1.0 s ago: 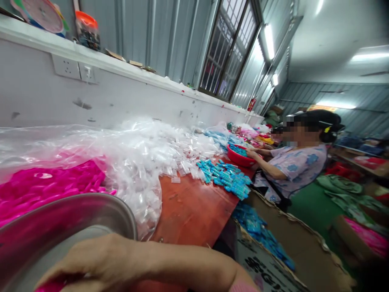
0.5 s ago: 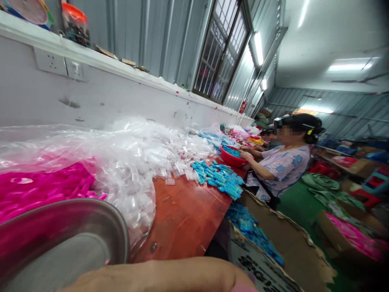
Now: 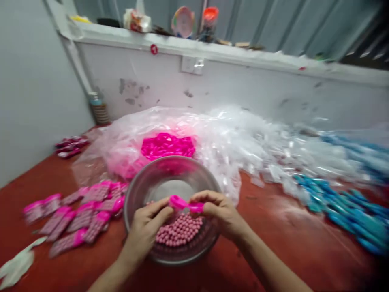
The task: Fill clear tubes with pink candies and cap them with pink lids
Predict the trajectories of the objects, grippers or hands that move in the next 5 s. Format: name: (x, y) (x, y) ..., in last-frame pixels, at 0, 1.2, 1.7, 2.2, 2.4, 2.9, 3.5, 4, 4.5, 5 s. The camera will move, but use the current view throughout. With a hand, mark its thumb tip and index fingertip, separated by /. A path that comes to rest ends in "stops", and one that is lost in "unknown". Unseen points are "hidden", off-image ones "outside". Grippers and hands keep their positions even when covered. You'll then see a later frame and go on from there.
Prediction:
clear plastic tube: hidden hidden (254, 178) (260, 178) (217, 179) (167, 211) (151, 207) (170, 205) (168, 202) (172, 207)
right hand: (197, 207)/(192, 199) (234, 170)/(226, 174) (255, 177)/(260, 177) (254, 178)/(257, 170) (220, 187)/(214, 171) (168, 211)/(169, 213) (154, 218)/(151, 195) (177, 207)/(170, 199) (183, 204)/(183, 205) (200, 156)/(198, 158)

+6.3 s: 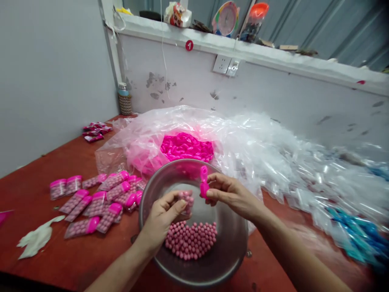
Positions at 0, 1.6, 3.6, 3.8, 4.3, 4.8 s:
clear plastic tube: (185, 204) (192, 229) hidden hidden hidden hidden
pink flip lid: (204, 182) (201, 221) hidden hidden hidden hidden
clear plastic tube: hidden hidden (289, 208) (289, 208) (287, 220) (191, 212)
left hand: (187, 199)/(190, 193) (195, 228)/(201, 232) unknown
right hand: (208, 191)/(204, 185) (204, 227)/(189, 202) (287, 207)/(297, 213) (303, 220)/(291, 205) (287, 220)/(286, 218) (198, 209)/(191, 208)

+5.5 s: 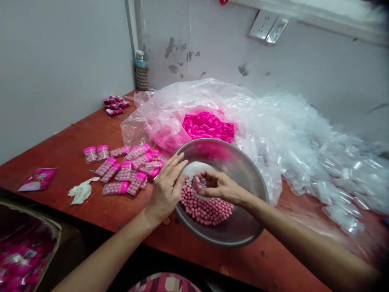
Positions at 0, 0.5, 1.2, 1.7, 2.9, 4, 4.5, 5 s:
clear plastic tube: (198, 185) (225, 184) (196, 186) (204, 174) (202, 178) hidden hidden (236, 200)
pink flip lid: hidden hidden hidden hidden hidden (229, 127) (235, 148) (246, 200)
left hand: (186, 174)/(190, 161) (226, 189)/(231, 181) (191, 170)/(191, 164) (200, 175)/(199, 160) (208, 177)/(205, 168) unknown
right hand: (200, 193)/(196, 180) (231, 191)/(223, 180) (198, 188)/(198, 190) (206, 179)/(202, 174) unknown

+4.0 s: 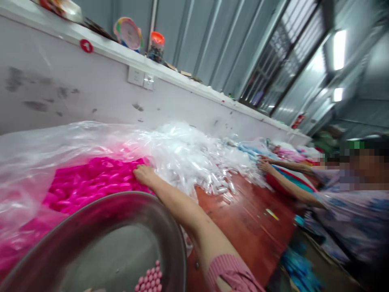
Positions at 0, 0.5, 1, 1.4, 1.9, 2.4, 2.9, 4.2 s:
pink flip lid: (137, 166) (125, 212) outside outside outside hidden outside outside
right hand: (134, 177)/(136, 174) (135, 225)/(131, 222) outside outside outside outside outside outside

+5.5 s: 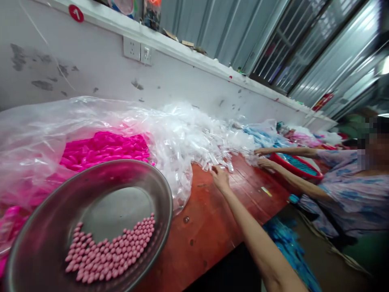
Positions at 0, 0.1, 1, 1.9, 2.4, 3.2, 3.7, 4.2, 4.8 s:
round metal bowl: (92, 231) (92, 231) (111, 228) (110, 227) (106, 229) stops
clear plastic tube: (214, 169) (214, 169) hidden (87, 260) (89, 237) (93, 229) (99, 229) (103, 229) (106, 235)
pink flip lid: hidden hidden hidden hidden hidden hidden (148, 142) (151, 142) (126, 212)

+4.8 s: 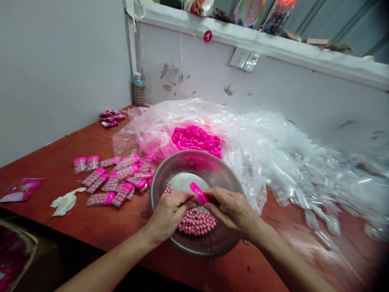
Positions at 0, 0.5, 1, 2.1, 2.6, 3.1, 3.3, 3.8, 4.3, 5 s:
clear plastic tube: (191, 201) (189, 210) (197, 205) hidden hidden (126, 162) stops
pink flip lid: (199, 194) (196, 202) (206, 205) hidden hidden (133, 156) stops
clear plastic tube: hidden hidden hidden hidden (331, 239) (311, 209) (229, 197) (182, 200) (179, 193) (192, 191)
left hand: (194, 201)/(202, 197) (191, 208)/(192, 217) (197, 207)/(199, 215) unknown
right hand: (207, 205)/(200, 198) (202, 211)/(197, 210) (210, 207)/(189, 186) (229, 199)/(242, 177) (325, 232)/(330, 232) (307, 213)/(308, 200) (233, 203)/(224, 190) (183, 200)/(184, 203) (181, 200)/(179, 190) (228, 166)/(224, 164)

